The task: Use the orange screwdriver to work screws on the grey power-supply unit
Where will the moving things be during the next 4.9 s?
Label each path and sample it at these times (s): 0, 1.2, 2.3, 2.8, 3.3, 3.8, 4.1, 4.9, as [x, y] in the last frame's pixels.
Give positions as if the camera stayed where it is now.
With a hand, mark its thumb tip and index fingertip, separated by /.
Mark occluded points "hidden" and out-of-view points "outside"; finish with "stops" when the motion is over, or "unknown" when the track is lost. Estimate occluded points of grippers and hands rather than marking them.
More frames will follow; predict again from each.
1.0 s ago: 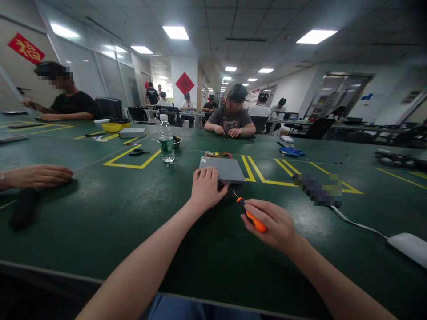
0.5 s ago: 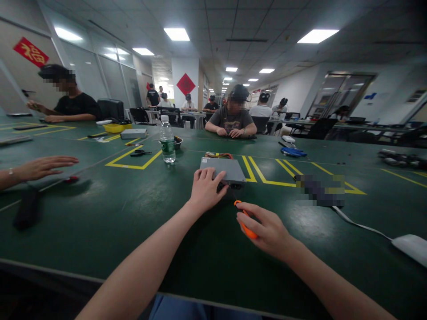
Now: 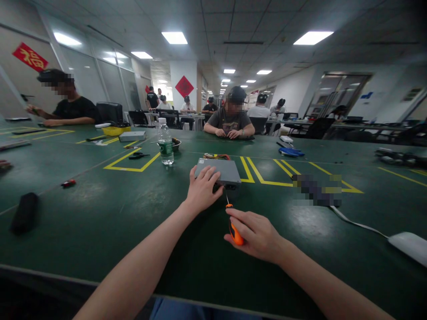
right hand: [245, 238]/[245, 225] [244, 240]/[233, 230] [254, 215]/[254, 219] [251, 217]/[251, 222] [250, 220]/[250, 219] [246, 221]/[245, 214] [244, 219]/[247, 217] [249, 222]/[248, 218]

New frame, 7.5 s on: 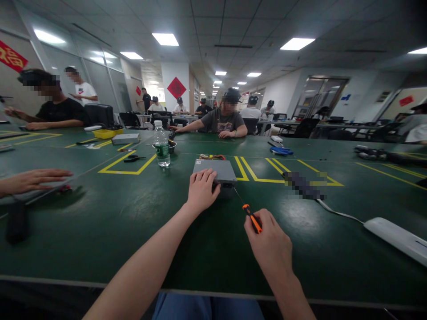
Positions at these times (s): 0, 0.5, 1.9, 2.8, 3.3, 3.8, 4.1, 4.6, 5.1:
right hand: [266, 218]/[270, 222] [266, 217]/[271, 222] [263, 219]/[266, 219] [267, 221]/[268, 214] [260, 221]/[266, 214] [265, 218]/[266, 209] [264, 221]/[265, 217] stops

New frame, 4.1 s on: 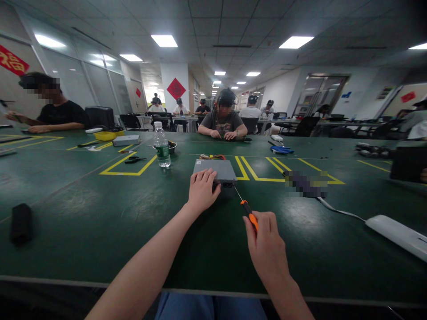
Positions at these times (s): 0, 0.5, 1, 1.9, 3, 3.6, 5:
orange and black screwdriver: [247, 209] [247, 211] [248, 211] [251, 212] [235, 210] [228, 209] [228, 211]
left hand: [234, 184]/[233, 173] [235, 185]/[234, 173] [235, 185]/[234, 173] [235, 184]/[233, 173] [252, 198]/[255, 203] [239, 205]/[243, 204] [239, 206]/[244, 207]
right hand: [264, 220]/[266, 216] [265, 219]/[266, 216] [265, 219]/[266, 217] [268, 215]/[269, 217] [253, 165]/[254, 166] [248, 166]/[243, 168] [248, 166]/[243, 169]

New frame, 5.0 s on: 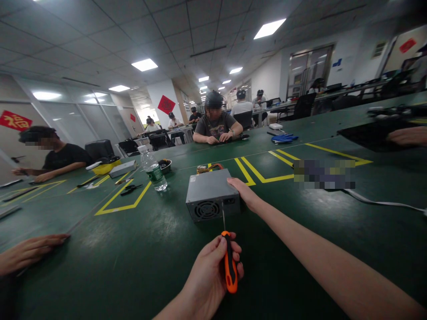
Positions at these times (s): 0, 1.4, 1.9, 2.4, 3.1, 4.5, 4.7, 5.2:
orange and black screwdriver: [228, 247] [230, 246] [233, 244] [230, 246] [228, 242] [216, 242] [217, 239] [234, 233]
left hand: [240, 237]/[247, 236] [241, 234]/[255, 238] [246, 233]/[251, 239] [243, 231]/[250, 241] [240, 230]/[251, 242] [242, 254]/[236, 247] [244, 256]/[241, 242] [261, 278]/[270, 268]

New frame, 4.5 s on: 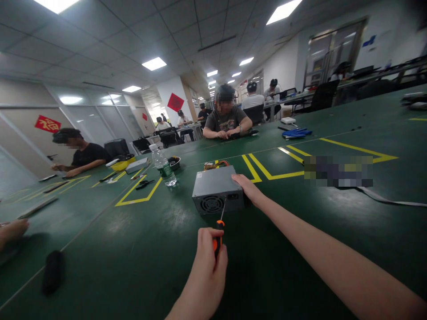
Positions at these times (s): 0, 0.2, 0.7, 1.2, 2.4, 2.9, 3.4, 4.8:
orange and black screwdriver: [219, 231] [220, 229] [235, 225] [233, 226] [232, 229] [218, 221] [219, 229] [243, 226]
left hand: [242, 242]/[237, 237] [244, 245]/[242, 233] [258, 264]/[267, 256] [257, 256]/[261, 256] [250, 246]/[255, 239] [235, 240]/[246, 234] [236, 245]/[246, 242] [266, 253]/[277, 254]
right hand: [248, 174]/[246, 177] [248, 174]/[246, 177] [248, 174]/[247, 176] [248, 174]/[246, 177] [248, 175]/[246, 177] [245, 193]/[243, 181] [244, 198]/[243, 182] [259, 189]/[247, 181]

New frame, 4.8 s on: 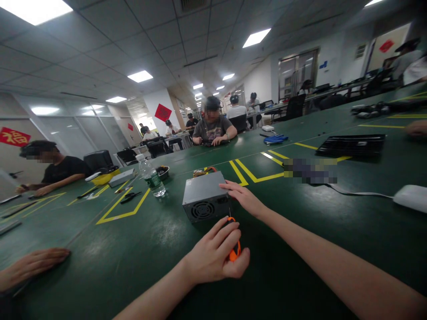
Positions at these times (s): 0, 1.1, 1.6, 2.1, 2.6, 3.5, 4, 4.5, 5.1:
left hand: [255, 253]/[264, 251] [265, 257]/[279, 250] [263, 259]/[274, 262] [263, 261]/[270, 261] [262, 259]/[269, 257] [264, 265]/[269, 257] [261, 257]/[267, 249] [267, 266]/[275, 263] [267, 267]/[277, 262]

